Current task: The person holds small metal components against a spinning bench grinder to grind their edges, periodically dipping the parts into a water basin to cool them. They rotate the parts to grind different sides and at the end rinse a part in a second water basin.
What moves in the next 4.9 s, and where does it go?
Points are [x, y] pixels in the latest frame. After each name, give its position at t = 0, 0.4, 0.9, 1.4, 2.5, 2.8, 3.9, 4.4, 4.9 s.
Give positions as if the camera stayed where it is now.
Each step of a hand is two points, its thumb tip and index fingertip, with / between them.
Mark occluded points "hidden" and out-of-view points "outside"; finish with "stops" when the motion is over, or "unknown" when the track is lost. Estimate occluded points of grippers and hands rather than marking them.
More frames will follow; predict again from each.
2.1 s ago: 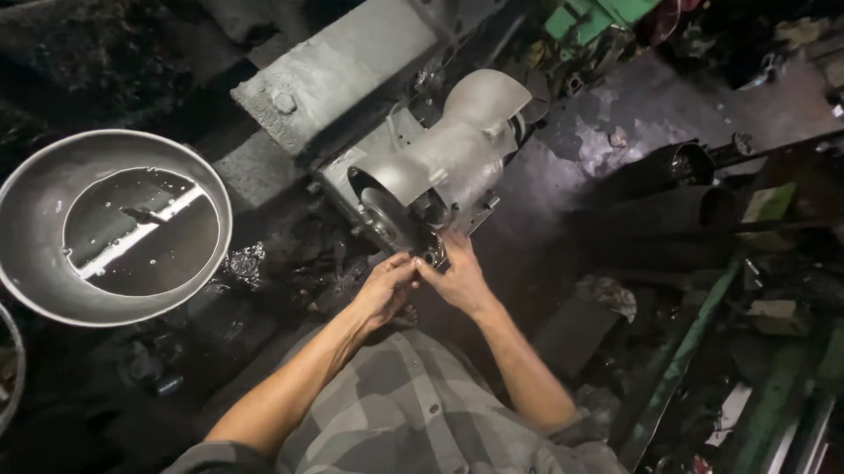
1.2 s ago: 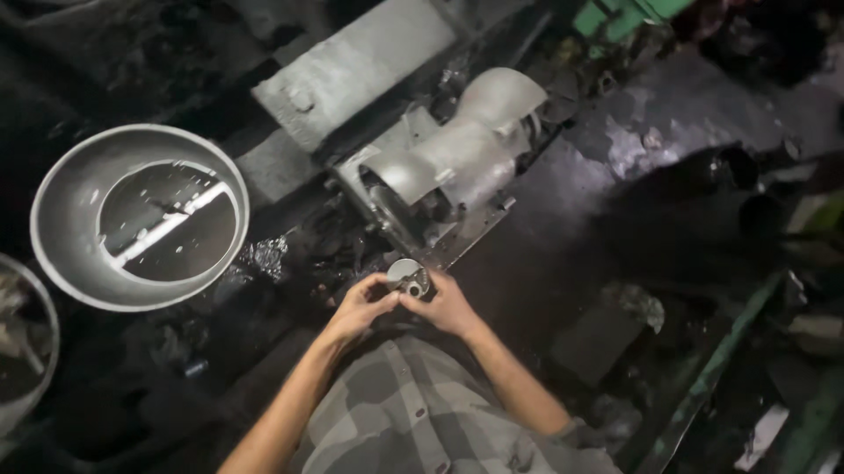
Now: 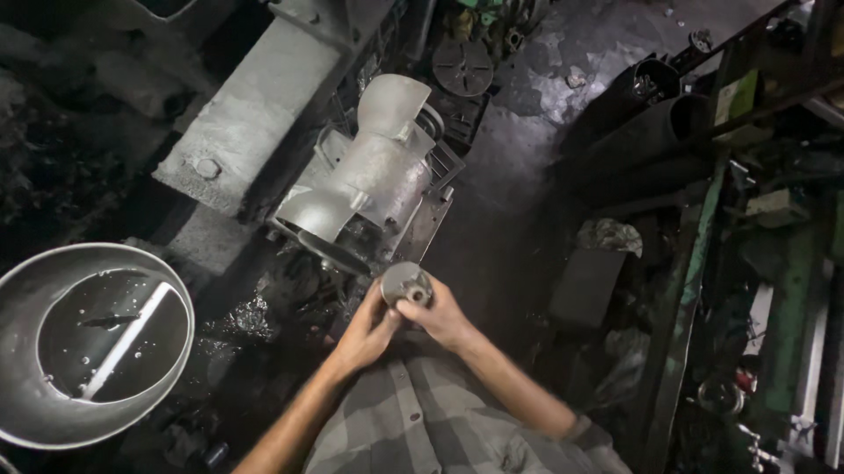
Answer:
round metal disc with shaft: [405, 286] [392, 299] [348, 290] [376, 278] [359, 283] [357, 283] [363, 285] [380, 317] [362, 292]
left hand: [399, 305]/[402, 273] [386, 319]/[388, 293] [331, 299]/[341, 279] [364, 287]/[374, 280] [338, 285]/[369, 280] [338, 281]/[368, 274] [341, 283]/[372, 280] [356, 338]/[375, 302] [342, 295]/[367, 291]
right hand: [400, 302]/[395, 282] [387, 319]/[377, 313] [343, 298]/[332, 304] [367, 285]/[355, 291] [344, 292]/[335, 288] [345, 291]/[335, 291] [360, 300]/[358, 285] [385, 332]/[377, 306] [359, 303]/[343, 299]

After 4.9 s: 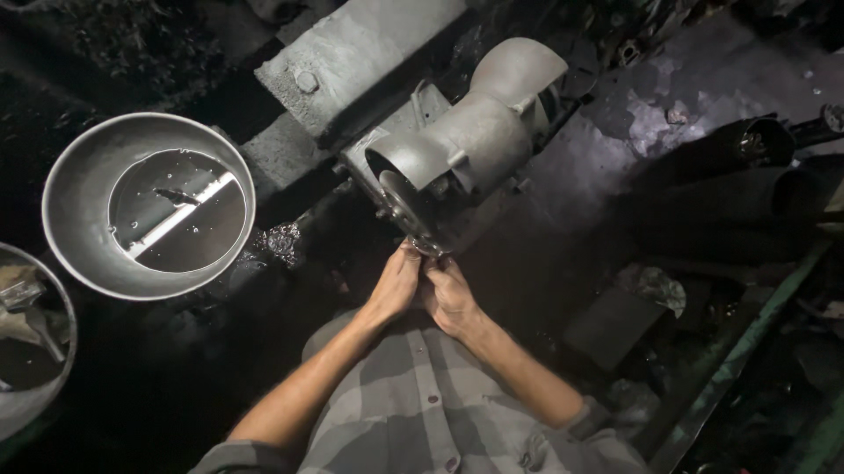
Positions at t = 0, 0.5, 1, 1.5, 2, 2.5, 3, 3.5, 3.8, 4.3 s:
round metal disc with shaft: [429, 248] [448, 274] [435, 246] [443, 255] [439, 254] [456, 261] [446, 242] [444, 253] [436, 247] [429, 254]
left hand: [412, 243]/[432, 248] [420, 275]/[446, 254] [428, 253]/[430, 251] [429, 263]/[434, 258] [429, 263]/[428, 269] [433, 268]/[438, 262] [421, 251]/[431, 252] [423, 257]/[431, 255] [417, 250]/[423, 249] [409, 253]/[416, 252]
right hand: [423, 256]/[409, 247] [439, 288]/[435, 268] [460, 245]/[445, 227] [452, 258]/[446, 245] [453, 256]/[442, 243] [455, 264]/[453, 248] [451, 244]/[451, 237] [450, 251]/[449, 246] [442, 246]/[438, 235] [432, 247]/[429, 234]

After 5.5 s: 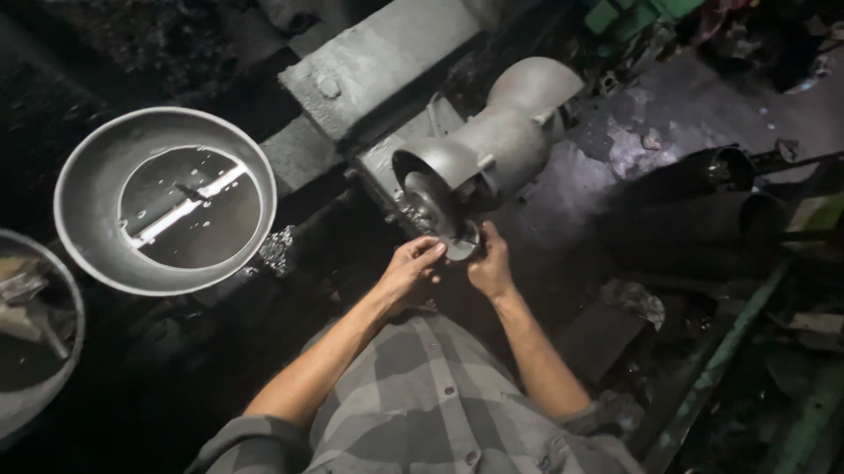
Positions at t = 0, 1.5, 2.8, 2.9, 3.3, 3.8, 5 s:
round metal disc with shaft: [459, 244] [438, 258] [447, 260] [453, 274] [450, 256] [446, 247] [452, 254]
left hand: [442, 247]/[449, 248] [417, 262]/[421, 257] [431, 256]/[441, 259] [433, 271]/[442, 263] [449, 258]/[440, 250] [433, 239]/[438, 249] [435, 260]/[453, 253]
right hand: [468, 244]/[465, 232] [426, 273]/[434, 250] [436, 270]/[435, 257] [443, 294]/[440, 267] [439, 264]/[437, 257] [439, 253]/[427, 241] [447, 267]/[458, 252]

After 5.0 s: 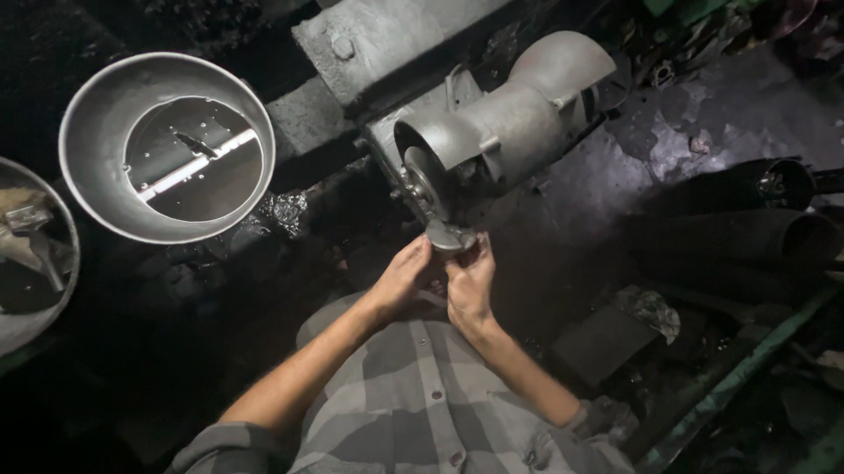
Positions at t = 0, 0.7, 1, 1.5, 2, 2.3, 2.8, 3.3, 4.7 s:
round metal disc with shaft: [450, 237] [441, 233] [448, 230] [449, 246] [432, 234] [434, 230] [442, 240] [442, 235] [423, 234]
left hand: [430, 242]/[451, 237] [423, 231]/[447, 234] [440, 232]/[450, 224] [433, 260]/[441, 245] [421, 238]/[432, 230] [424, 235]/[430, 234] [425, 246]/[430, 244] [431, 234]/[441, 237] [417, 240]/[406, 235]
right hand: [443, 250]/[456, 236] [454, 226]/[438, 239] [453, 215]/[447, 223] [455, 251]/[443, 257] [444, 237]/[430, 246] [445, 232]/[435, 241] [452, 245]/[453, 262] [457, 227]/[454, 248] [436, 240]/[428, 259]

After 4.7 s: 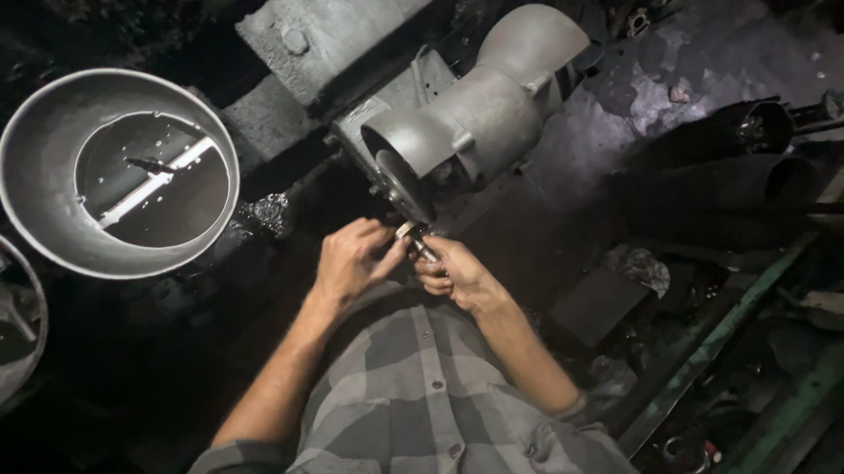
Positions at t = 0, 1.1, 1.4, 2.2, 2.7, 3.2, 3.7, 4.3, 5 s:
left hand: [404, 242]/[392, 238] [400, 251]/[400, 235] [409, 247]/[406, 235] [400, 261]/[404, 241] [395, 247]/[395, 235] [413, 233]/[403, 238] [404, 251]/[403, 239] [420, 231]/[411, 237] [397, 246]/[395, 234]
right hand: [423, 236]/[417, 257] [422, 235]/[416, 253] [431, 233]/[428, 252] [432, 239]/[422, 262] [430, 236]/[417, 256] [435, 229]/[434, 249] [430, 232]/[420, 259] [439, 226]/[435, 251] [424, 228]/[421, 254]

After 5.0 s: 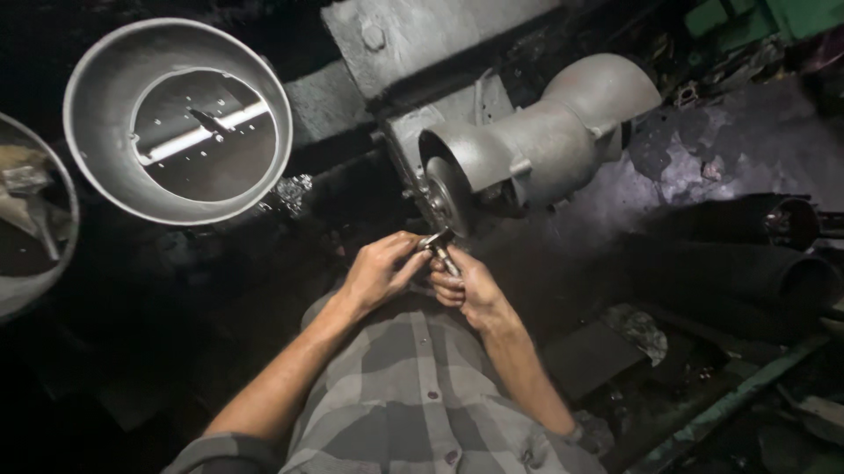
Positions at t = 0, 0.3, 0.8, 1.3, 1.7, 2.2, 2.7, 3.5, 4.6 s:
round metal disc with shaft: [437, 241] [442, 238] [452, 250] [432, 232] [445, 239] [437, 243] [443, 239] [432, 242] [440, 249]
left hand: [425, 255]/[425, 243] [437, 243]/[428, 243] [442, 265]/[438, 250] [426, 247]/[416, 244] [444, 246]/[424, 239] [429, 258]/[429, 242] [445, 241]/[428, 245] [425, 259]/[425, 244] [431, 273]/[431, 256]
right hand: [452, 243]/[444, 268] [456, 241]/[452, 263] [463, 256]/[455, 278] [445, 239]/[444, 263] [455, 244]/[452, 267] [452, 249]/[446, 271] [456, 246]/[447, 266] [453, 246]/[437, 272] [458, 253]/[447, 277]

